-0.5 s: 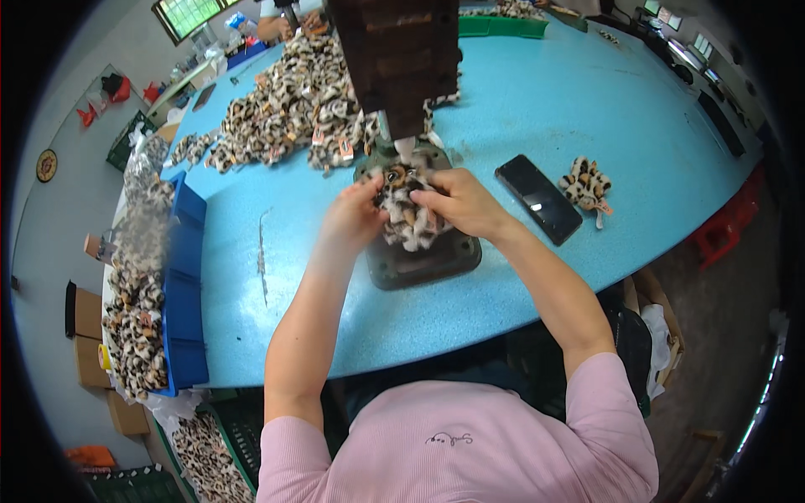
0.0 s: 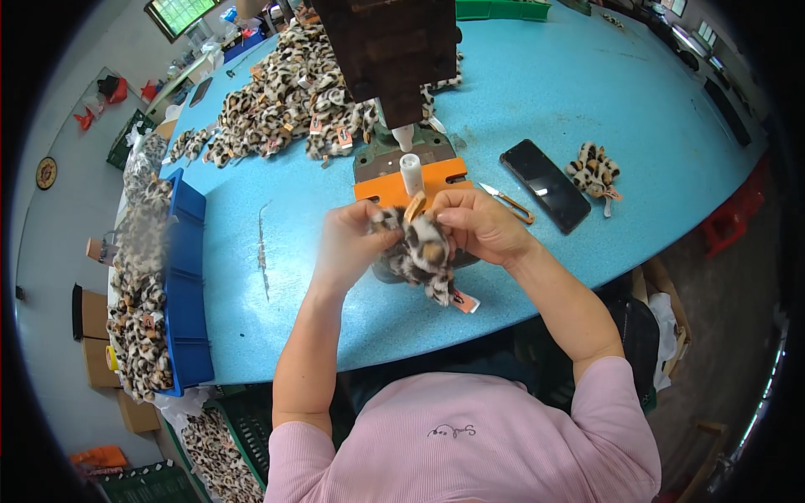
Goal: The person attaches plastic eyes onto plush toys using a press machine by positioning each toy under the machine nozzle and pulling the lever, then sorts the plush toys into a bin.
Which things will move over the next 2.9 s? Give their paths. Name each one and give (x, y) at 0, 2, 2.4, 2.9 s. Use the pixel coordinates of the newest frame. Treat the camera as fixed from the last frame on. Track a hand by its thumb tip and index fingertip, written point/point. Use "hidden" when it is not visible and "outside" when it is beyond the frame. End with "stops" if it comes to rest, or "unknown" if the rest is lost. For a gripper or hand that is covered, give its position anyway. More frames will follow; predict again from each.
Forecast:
leopard-spotted plush toy: (419, 249) (411, 197) (414, 197) (424, 180)
left hand: (405, 235)/(391, 234) (393, 181)/(398, 174) stops
right hand: (436, 224)/(424, 221) (408, 151)/(411, 153) (407, 148)/(408, 155) (757, 219)/(732, 211)

